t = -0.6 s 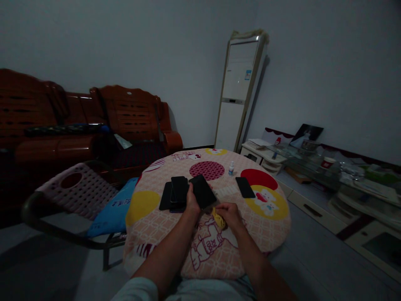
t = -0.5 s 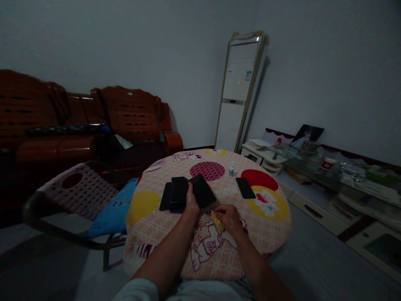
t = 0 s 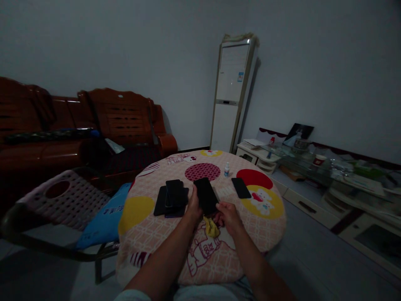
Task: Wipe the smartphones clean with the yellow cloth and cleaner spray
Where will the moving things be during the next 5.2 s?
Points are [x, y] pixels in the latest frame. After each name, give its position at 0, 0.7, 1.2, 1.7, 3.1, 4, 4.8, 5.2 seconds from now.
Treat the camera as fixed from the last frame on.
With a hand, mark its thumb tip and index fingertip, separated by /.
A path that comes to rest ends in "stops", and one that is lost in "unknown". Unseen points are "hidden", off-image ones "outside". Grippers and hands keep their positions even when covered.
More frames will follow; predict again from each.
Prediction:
black smartphone: [206, 196] [240, 188] [241, 187] [240, 186] [239, 192] stops
blue-backed smartphone: [174, 193] [174, 193] [174, 193] [174, 193] [179, 192] [201, 190] [207, 197] [207, 197]
yellow cloth: [211, 227] [211, 227] [211, 227] [211, 227] [210, 225] [218, 197] [219, 188] [221, 191]
left hand: [196, 185]/[208, 189] [211, 191]/[209, 188] [211, 193]/[210, 189] [211, 194]/[210, 189] [182, 191]/[170, 189] [201, 189]/[203, 189] [200, 187]/[214, 191] [200, 187]/[215, 192]
right hand: [216, 205]/[215, 209] [248, 190]/[248, 193] [249, 190]/[249, 193] [242, 191]/[247, 188] [214, 223]/[215, 223] [222, 195]/[224, 193] [223, 187]/[223, 184] [227, 189]/[224, 186]

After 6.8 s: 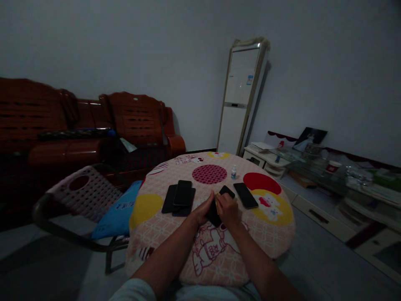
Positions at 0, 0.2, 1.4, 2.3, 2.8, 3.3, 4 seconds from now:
blue-backed smartphone: [219, 206] [219, 208] [212, 197] [207, 192] [217, 200] [219, 207] [214, 199]
yellow cloth: [217, 201] [224, 192] [215, 208] [213, 206] [214, 198] [227, 190] [218, 201]
left hand: [214, 191]/[224, 201] [216, 192]/[226, 201] [206, 187]/[216, 194] [196, 184]/[211, 187] [208, 187]/[221, 195] [216, 191]/[229, 199] [206, 187]/[217, 193]
right hand: [219, 198]/[216, 197] [223, 193]/[221, 193] [216, 204]/[214, 207] [214, 206]/[212, 210] [216, 198]/[212, 197] [229, 190]/[226, 189] [219, 200]/[216, 203]

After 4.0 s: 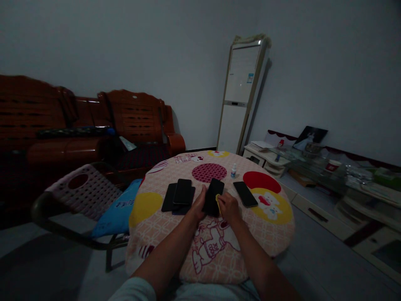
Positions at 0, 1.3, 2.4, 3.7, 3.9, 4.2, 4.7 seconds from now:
blue-backed smartphone: [214, 197] [216, 200] [217, 202] [211, 194] [212, 194] [216, 199] [218, 209]
yellow cloth: [218, 200] [212, 211] [231, 196] [212, 205] [208, 207] [214, 198] [225, 197]
left hand: [206, 185]/[217, 192] [207, 186]/[221, 194] [211, 188]/[224, 196] [201, 184]/[214, 189] [201, 185]/[215, 189] [207, 185]/[220, 190] [215, 190]/[228, 199]
right hand: [219, 199]/[216, 202] [212, 207]/[209, 209] [233, 191]/[230, 193] [212, 206]/[210, 209] [209, 207]/[207, 210] [216, 200]/[212, 200] [227, 192]/[223, 192]

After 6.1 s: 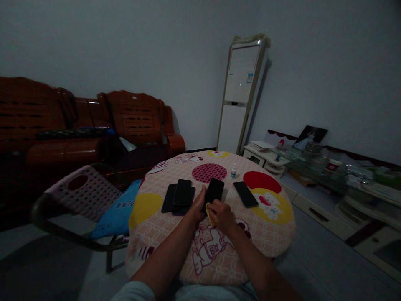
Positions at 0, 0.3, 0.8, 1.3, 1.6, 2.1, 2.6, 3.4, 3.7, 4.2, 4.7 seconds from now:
blue-backed smartphone: [214, 196] [210, 193] [216, 200] [215, 204] [215, 208] [218, 212] [217, 211] stops
yellow cloth: [209, 212] [222, 205] [222, 206] [221, 203] [217, 199] [224, 194] [227, 197] [224, 198] [223, 203] [227, 199] [224, 203]
left hand: [205, 186]/[216, 193] [206, 188]/[212, 191] [218, 195]/[218, 190] [214, 191]/[223, 197] [214, 190]/[224, 203] [219, 193]/[228, 207] [219, 193]/[229, 207] [220, 193]/[229, 207] [218, 192]/[229, 205] stops
right hand: [210, 210]/[206, 212] [223, 198]/[220, 198] [223, 198]/[221, 197] [224, 197]/[220, 196] [219, 196]/[215, 197] [225, 193]/[221, 192] [230, 192]/[227, 191] [227, 193]/[221, 192] [225, 199]/[220, 199] [230, 195]/[225, 196] [227, 197]/[223, 199]

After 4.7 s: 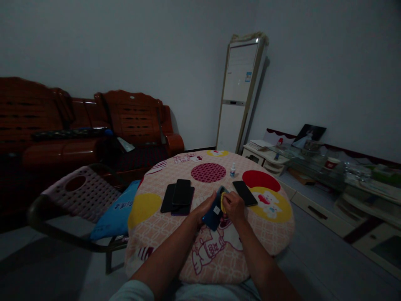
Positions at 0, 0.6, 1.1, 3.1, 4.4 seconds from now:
yellow cloth: [223, 202] [224, 196] [227, 198] [209, 214] [216, 205]
left hand: [215, 190]/[228, 206] [218, 192]/[228, 208] [215, 189]/[226, 200] [207, 186]/[221, 198] [209, 186]/[217, 194]
right hand: [226, 197]/[222, 198] [226, 192]/[222, 191] [230, 193]/[226, 194] [210, 210]/[206, 213] [218, 200]/[214, 202]

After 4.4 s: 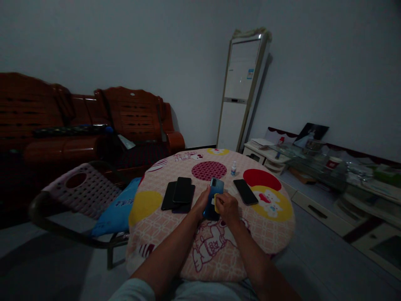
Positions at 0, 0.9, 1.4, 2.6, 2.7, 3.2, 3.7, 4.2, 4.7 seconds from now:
blue-backed smartphone: [214, 199] [209, 199] [209, 199] [206, 193] [204, 193] [201, 192] [202, 194] [203, 192] [207, 195]
yellow cloth: [216, 203] [219, 203] [219, 203] [205, 213] [204, 215] [214, 206] [203, 210] [210, 210] [214, 208]
left hand: [209, 185]/[218, 192] [205, 185]/[217, 190] [205, 185]/[215, 188] [201, 184]/[210, 187] [198, 184]/[207, 187] [191, 185]/[204, 183] [192, 186]/[204, 184] [195, 182]/[209, 183] [200, 183]/[213, 186]
right hand: [219, 198]/[214, 200] [221, 198]/[216, 199] [220, 198]/[216, 199] [205, 206]/[201, 209] [204, 210]/[200, 212] [216, 203]/[212, 205] [204, 209]/[201, 212] [211, 206]/[208, 209] [216, 203]/[212, 205]

